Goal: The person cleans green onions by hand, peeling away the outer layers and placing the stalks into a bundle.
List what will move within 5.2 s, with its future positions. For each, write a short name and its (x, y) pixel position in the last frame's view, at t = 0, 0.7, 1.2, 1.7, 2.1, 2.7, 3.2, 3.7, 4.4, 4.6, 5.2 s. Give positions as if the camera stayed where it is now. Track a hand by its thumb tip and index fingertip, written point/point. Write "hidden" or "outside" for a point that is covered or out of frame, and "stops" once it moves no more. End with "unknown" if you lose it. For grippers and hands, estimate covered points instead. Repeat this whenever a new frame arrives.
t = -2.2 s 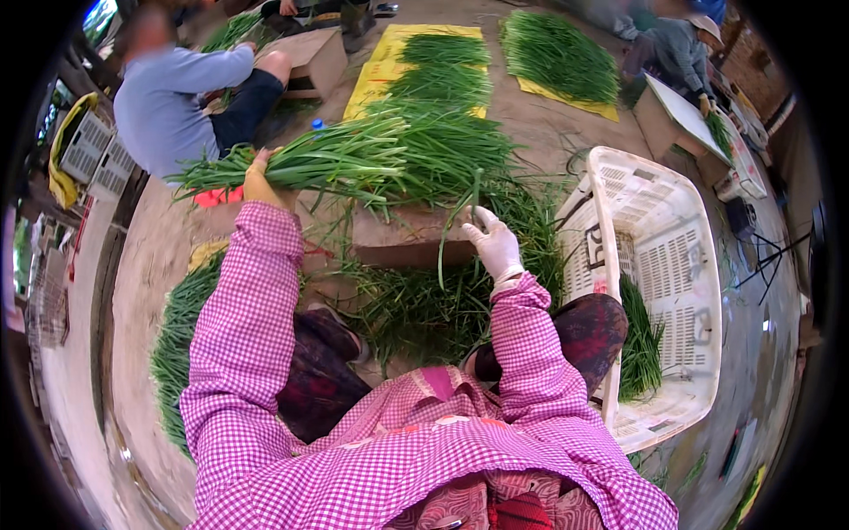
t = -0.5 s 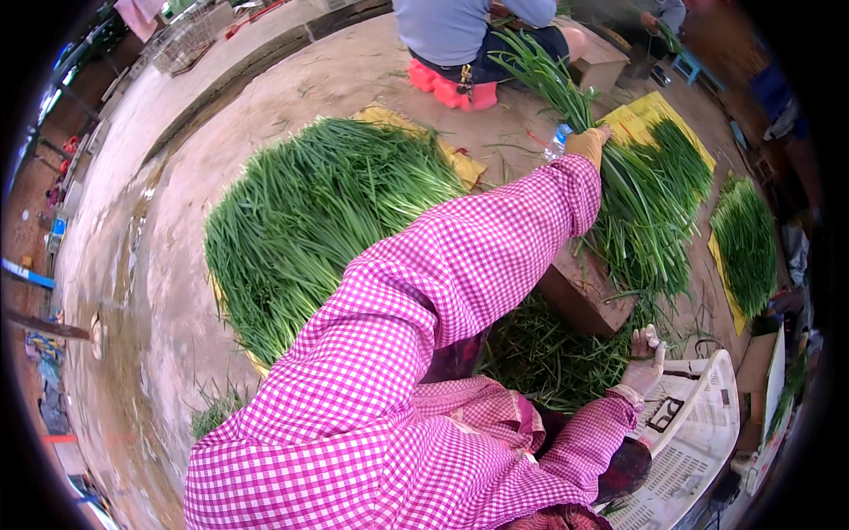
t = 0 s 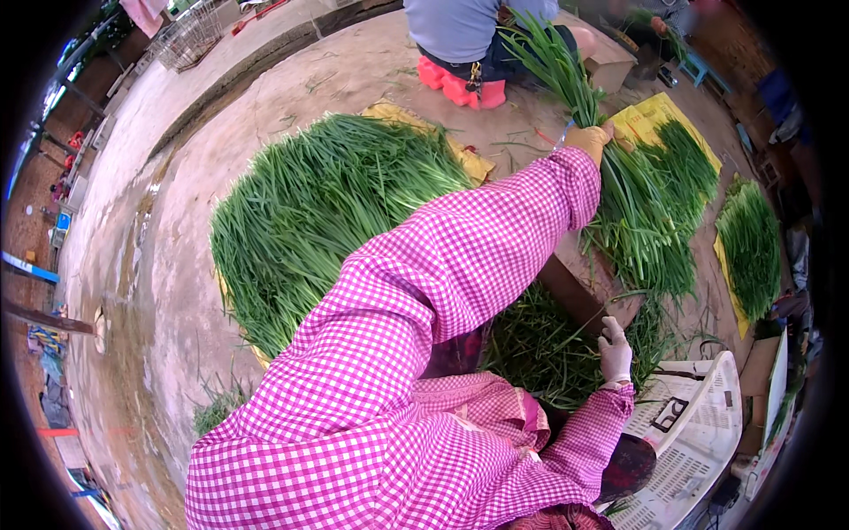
bunch of green onions: (604, 156) (685, 203) (597, 188) (569, 159) (591, 184) (634, 233) (617, 219) (615, 200) (594, 199) (596, 201) (589, 189)
left hand: (607, 121)/(588, 135) (665, 247)/(672, 237) (609, 153)/(612, 172) (573, 84)/(581, 106) (624, 161)/(624, 175) (653, 258)/(657, 249) (642, 217)/(633, 222) (636, 189)/(629, 196) (623, 187)/(625, 183) (625, 188)/(627, 187) (617, 178)/(623, 175)
right hand: (602, 336)/(606, 320) (614, 274)/(657, 254) (600, 287)/(621, 263) (649, 321)/(632, 314) (684, 338)/(675, 316) (639, 285)/(615, 283) (637, 288)/(613, 279) (635, 302)/(641, 271) (657, 311)/(647, 298) (641, 297)/(629, 288) (641, 305)/(627, 300)

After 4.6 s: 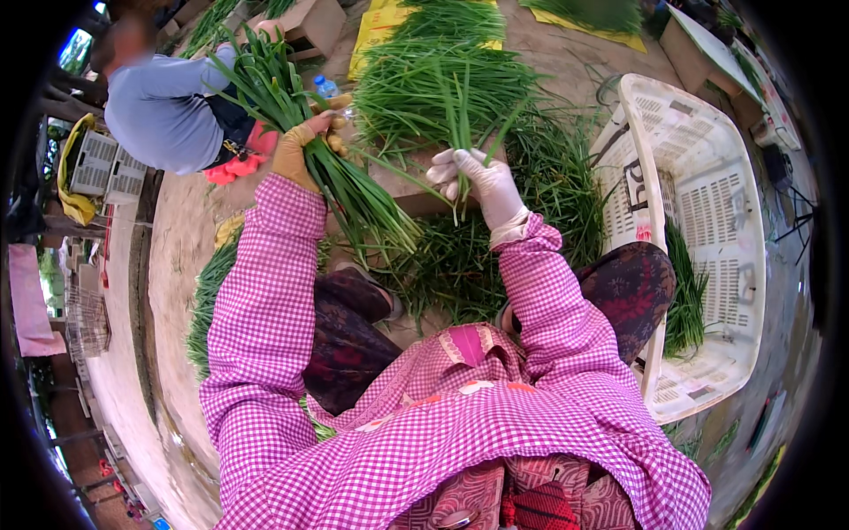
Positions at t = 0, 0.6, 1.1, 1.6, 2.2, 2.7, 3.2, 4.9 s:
bunch of green onions: (322, 152) (315, 149) (405, 150) (385, 134) (342, 146) (345, 153) (340, 153) (329, 147)
left hand: (325, 116)/(336, 107) (321, 114)/(332, 101) (425, 169)/(426, 137) (409, 131)/(418, 134) (346, 120)/(356, 115) (336, 113)/(350, 109) (326, 114)/(341, 110) (295, 108)/(313, 112)
right hand: (457, 153)/(441, 160) (482, 150)/(468, 162) (419, 192)/(417, 197) (414, 203)/(411, 202) (419, 183)/(420, 170) (429, 192)/(424, 196) (439, 168)/(431, 158) (412, 210)/(408, 195)

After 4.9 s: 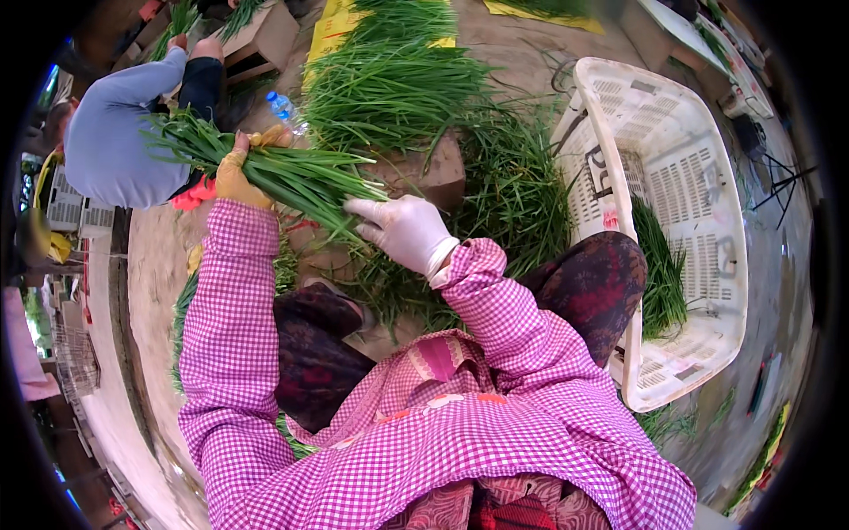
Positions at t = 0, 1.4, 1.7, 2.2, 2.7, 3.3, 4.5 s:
bunch of green onions: (276, 170) (276, 179) (276, 181) (296, 173) (302, 177) (300, 181) (278, 177)
left hand: (239, 134)/(256, 136) (255, 139)/(269, 138) (252, 135)/(267, 132) (304, 147)/(314, 137) (305, 150)/(316, 148) (268, 138)/(280, 136) (254, 146)/(262, 137)
right hand: (363, 225)/(358, 210) (373, 196)/(374, 179) (380, 200)/(382, 190) (345, 203)/(352, 184) (346, 201)/(351, 179) (447, 140)/(429, 141) (369, 198)/(363, 183)

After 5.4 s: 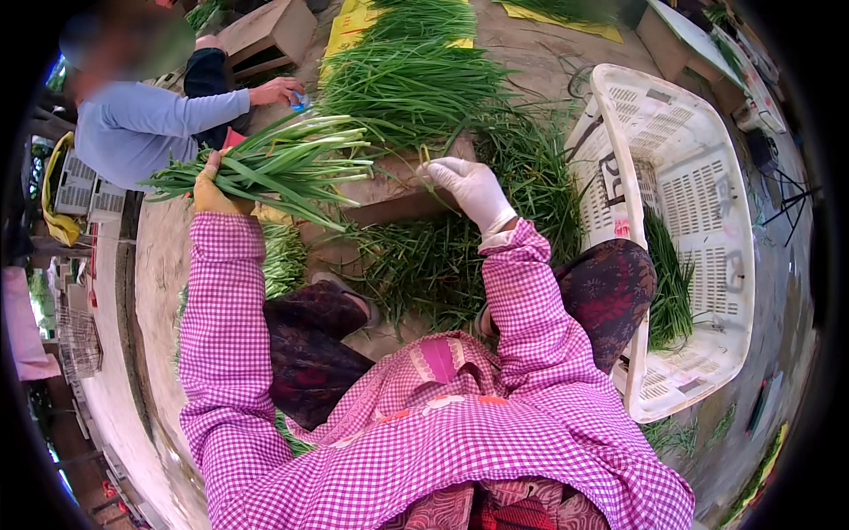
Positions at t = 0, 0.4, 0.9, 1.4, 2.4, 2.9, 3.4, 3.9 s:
bunch of green onions: (265, 170) (283, 174) (269, 170) (294, 164) (375, 178) (446, 164) (402, 196) (393, 191)
left hand: (212, 154)/(228, 150) (232, 148)/(249, 144) (220, 150)/(234, 146) (282, 135)/(298, 140) (392, 141)/(384, 138) (403, 200)/(393, 166) (430, 246)/(432, 239) (421, 237)/(426, 227)
right hand: (428, 170)/(423, 166) (370, 197)/(363, 192) (428, 164)/(430, 156) (367, 183)/(369, 173) (360, 219)/(350, 211) (440, 148)/(421, 140) (419, 178)/(412, 184) (455, 169)/(438, 176)

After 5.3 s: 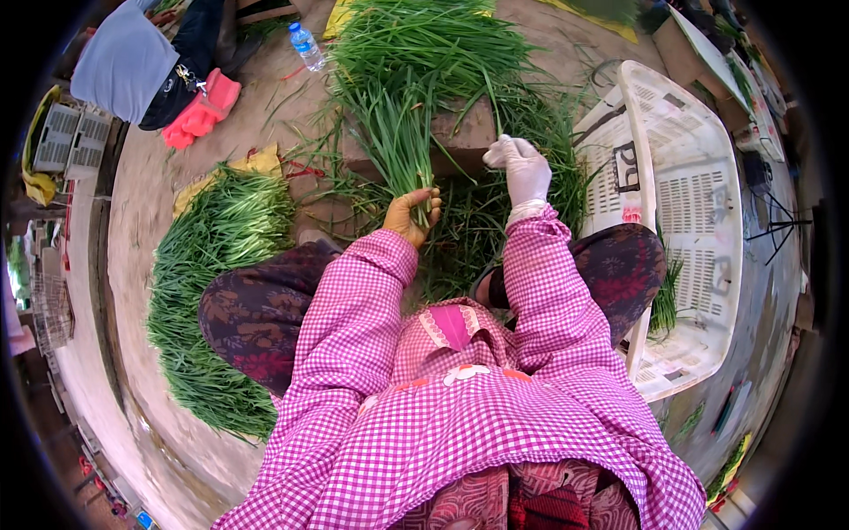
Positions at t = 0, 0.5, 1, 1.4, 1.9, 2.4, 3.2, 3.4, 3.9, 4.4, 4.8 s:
right hand: (501, 134)/(492, 145) (472, 148)/(465, 151) (428, 176)/(441, 174) (453, 152)/(447, 156) (425, 177)/(429, 169) (451, 152)/(447, 151) (467, 100)/(463, 108) (501, 118)/(501, 121) (424, 177)/(435, 174) (433, 181)/(440, 174) (497, 134)/(493, 132)

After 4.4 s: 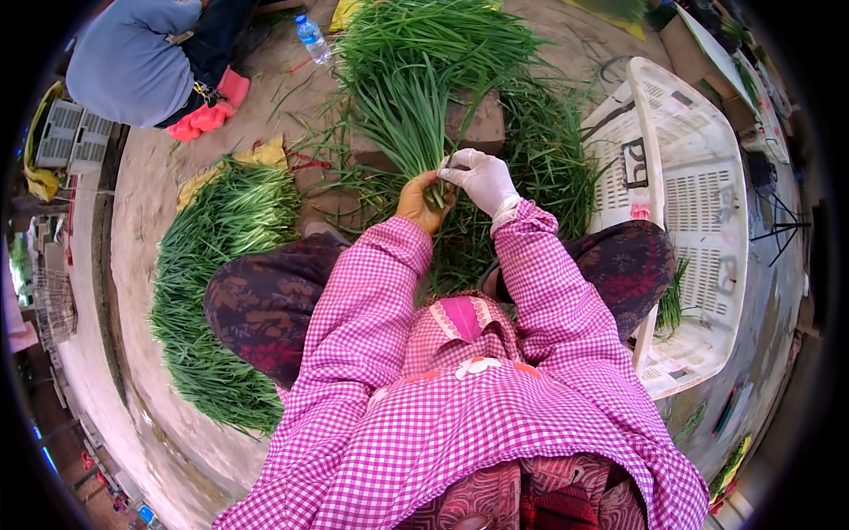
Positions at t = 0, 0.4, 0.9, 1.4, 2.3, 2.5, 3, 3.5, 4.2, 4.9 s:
right hand: (443, 173)/(450, 167) (508, 127)/(504, 125) (442, 154)/(446, 147) (460, 140)/(467, 132) (451, 148)/(454, 156) (457, 150)/(460, 151) (455, 152)/(457, 151) (449, 171)/(446, 168) (477, 158)/(476, 157) (456, 175)/(457, 171)

